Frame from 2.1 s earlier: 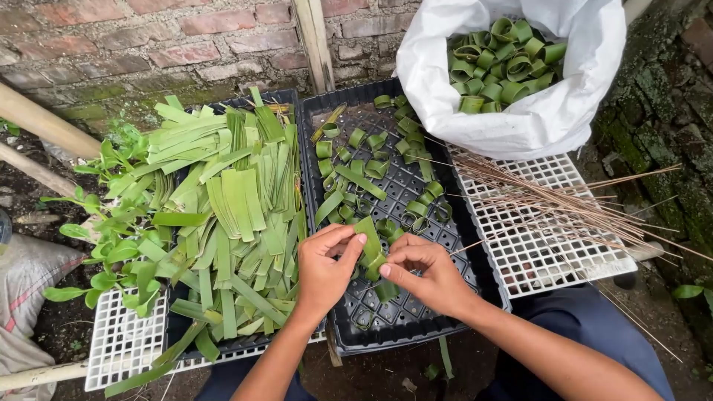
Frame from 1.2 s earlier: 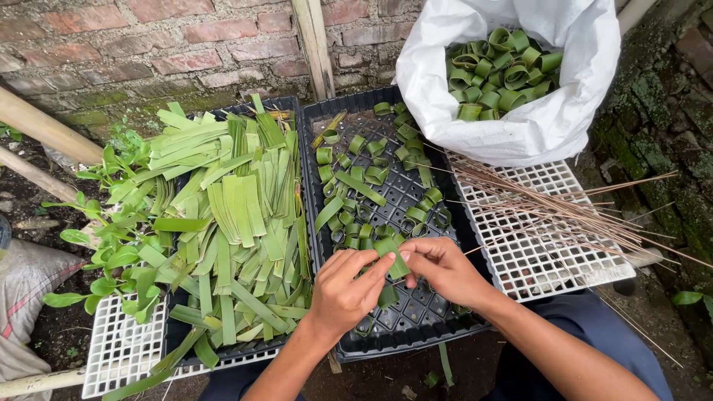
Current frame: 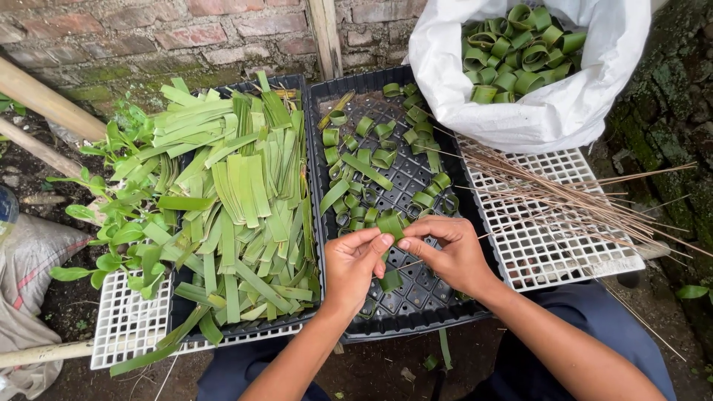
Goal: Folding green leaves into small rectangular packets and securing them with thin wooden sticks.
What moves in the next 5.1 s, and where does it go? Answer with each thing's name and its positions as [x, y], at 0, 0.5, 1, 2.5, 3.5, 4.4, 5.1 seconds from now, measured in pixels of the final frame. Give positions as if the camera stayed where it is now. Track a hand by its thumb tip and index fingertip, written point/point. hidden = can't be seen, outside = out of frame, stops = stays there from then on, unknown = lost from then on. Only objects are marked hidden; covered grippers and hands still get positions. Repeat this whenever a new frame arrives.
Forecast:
green leaf strip: [390, 227] [390, 230] [389, 236] [396, 230] [383, 231] [352, 232] [378, 246]
thin wooden stick: [414, 263] [482, 236] [481, 238] [414, 261] [472, 237] [394, 239] [410, 260]
left hand: [389, 237]/[390, 229] [392, 241]/[389, 231] [398, 242]/[395, 236] [396, 246]/[396, 236] [389, 243]/[392, 234] [359, 244]/[362, 231] [386, 262]/[387, 245]
right hand: [397, 240]/[394, 235] [397, 244]/[395, 238] [398, 247]/[396, 246] [400, 247]/[405, 247] [387, 245]/[392, 248] [401, 250]/[394, 238] [399, 261]/[402, 262]

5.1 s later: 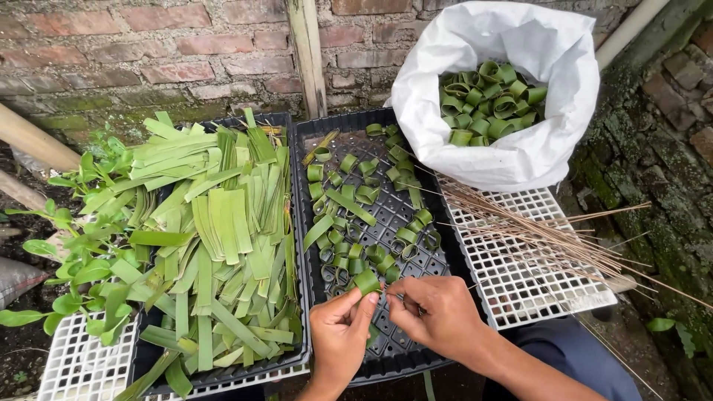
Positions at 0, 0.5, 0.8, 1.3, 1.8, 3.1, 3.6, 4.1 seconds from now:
green leaf strip: [367, 282] [368, 284] [370, 284] [373, 285] [374, 282] [381, 282] [383, 297] [385, 300]
thin wooden stick: [399, 296] [467, 286] [467, 286] [465, 288] [471, 285] hidden hidden hidden
left hand: [374, 298]/[375, 281] [378, 297]/[382, 312] [379, 297]/[384, 307] [380, 299]/[388, 296] [379, 300]/[380, 284] [379, 298]/[381, 292] [379, 306]/[387, 307] [380, 306]/[391, 311]
right hand: [388, 298]/[391, 298] [388, 298]/[400, 309] [388, 298]/[400, 308] [385, 299]/[391, 305] [386, 296]/[386, 290] [388, 296]/[386, 298] [386, 310]/[381, 308] [388, 313]/[380, 308]

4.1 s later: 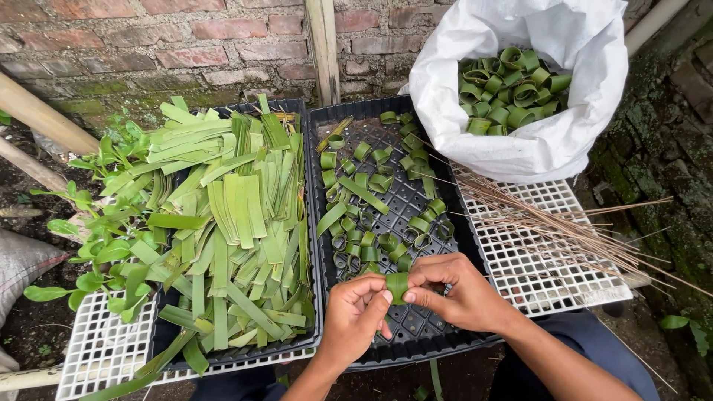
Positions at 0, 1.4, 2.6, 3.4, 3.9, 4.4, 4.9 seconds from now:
green leaf strip: [398, 286] [396, 277] [390, 273] [395, 264] [389, 296] stops
thin wooden stick: hidden hidden [488, 266] [488, 271] [488, 275] [483, 273] [473, 265]
left hand: [393, 292]/[402, 298] [388, 288]/[397, 288] [394, 288]/[393, 296] [383, 280]/[386, 274] [387, 281]/[391, 278] [394, 281]/[389, 296] [217, 210]/[211, 214]
right hand: [400, 299]/[392, 294] [408, 284]/[409, 282] [404, 282]/[404, 276] [419, 271]/[411, 264] [407, 287]/[402, 275] [404, 287]/[397, 281] [399, 280]/[402, 283]

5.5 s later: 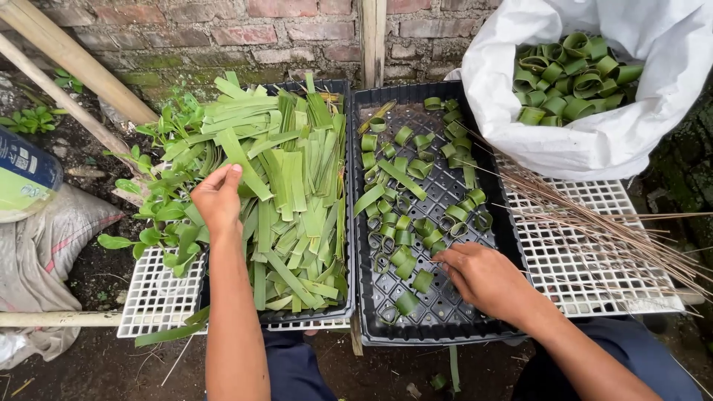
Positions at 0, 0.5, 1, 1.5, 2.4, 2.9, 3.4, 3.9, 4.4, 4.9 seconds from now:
thin wooden stick: [524, 271] [491, 259] [492, 262] [494, 264] [491, 259] [505, 276] [514, 278] [506, 278] [497, 279] [492, 275]
green leaf strip: [244, 164] [235, 175] [234, 172] hidden hidden hidden hidden hidden hidden hidden
green leaf strip: hidden hidden hidden [256, 166] [264, 174] [248, 174] [416, 244] [415, 257] hidden hidden
left hand: [240, 167]/[234, 165] [233, 175]/[214, 160] [287, 187]/[268, 168] [257, 175]/[247, 161] [266, 176]/[251, 171] [256, 170]/[255, 165] [414, 244]/[409, 237] [412, 247]/[411, 228] [284, 196]/[281, 181] [269, 169]/[275, 165]
right hand: [444, 265]/[441, 267] [425, 283]/[423, 291] [437, 279]/[416, 284] [437, 280]/[416, 285] [410, 288]/[399, 288] [421, 272]/[412, 259] [436, 269]/[426, 268] [426, 294]/[420, 280] [418, 287]/[407, 272] [415, 285]/[403, 279]

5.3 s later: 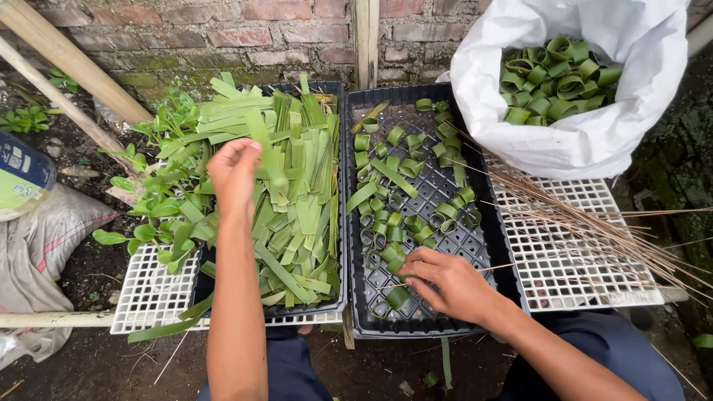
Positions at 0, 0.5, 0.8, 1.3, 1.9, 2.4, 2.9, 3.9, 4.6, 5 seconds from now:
thin wooden stick: [485, 270] [497, 269] [494, 268] [443, 275] [443, 277] [444, 279] hidden hidden hidden [437, 277]
green leaf strip: [265, 150] [406, 242] [407, 247] [406, 241] [420, 246] [433, 254] [429, 252] [429, 247] [427, 243] [422, 239]
left hand: [261, 146]/[259, 141] [398, 233]/[396, 228] [400, 239]/[396, 216] [399, 233]/[404, 224] [403, 235]/[419, 230] [419, 246]/[437, 250] [421, 249]/[435, 256] [420, 250]/[426, 257] [420, 245]/[427, 252] [423, 244]/[422, 253]
right hand: [408, 280]/[403, 279] [423, 267]/[415, 266] [425, 273]/[411, 277] [418, 276]/[416, 272] [422, 257]/[425, 266] [432, 246]/[429, 257] [434, 267]/[424, 263] [431, 263]/[423, 249] [431, 258]/[424, 245] [429, 254]/[427, 247]

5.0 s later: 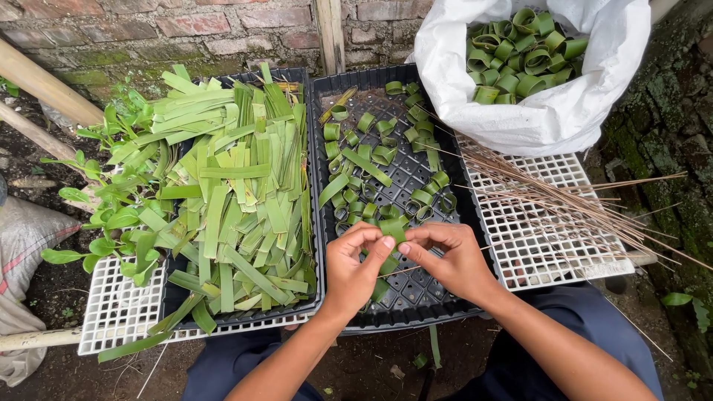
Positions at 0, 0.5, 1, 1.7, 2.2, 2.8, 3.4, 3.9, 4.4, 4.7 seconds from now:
thin wooden stick: [410, 268] [416, 269] [417, 267] [406, 268] [440, 258] [399, 244] [400, 255] [396, 258] [483, 275] [407, 255]
green leaf strip: [392, 231] [397, 229] [399, 228] [388, 236] [326, 218] [368, 238] [381, 247] [377, 247] [383, 249] [385, 248]
left hand: [393, 236]/[393, 245] [401, 243]/[397, 248] [404, 245]/[402, 234] [395, 245]/[397, 233] [332, 229]/[331, 221] [374, 250]/[375, 235] [390, 258]/[392, 269] [386, 257]/[389, 267] [387, 262]/[393, 252] [390, 259]/[394, 244]
right hand: [400, 245]/[398, 239] [403, 242]/[406, 245] [405, 240]/[407, 243] [392, 244]/[394, 248] [363, 275]/[358, 262] [399, 248]/[391, 248] [399, 256]/[397, 256] [396, 259]/[398, 258] [395, 261]/[396, 264] [400, 258]/[398, 252]

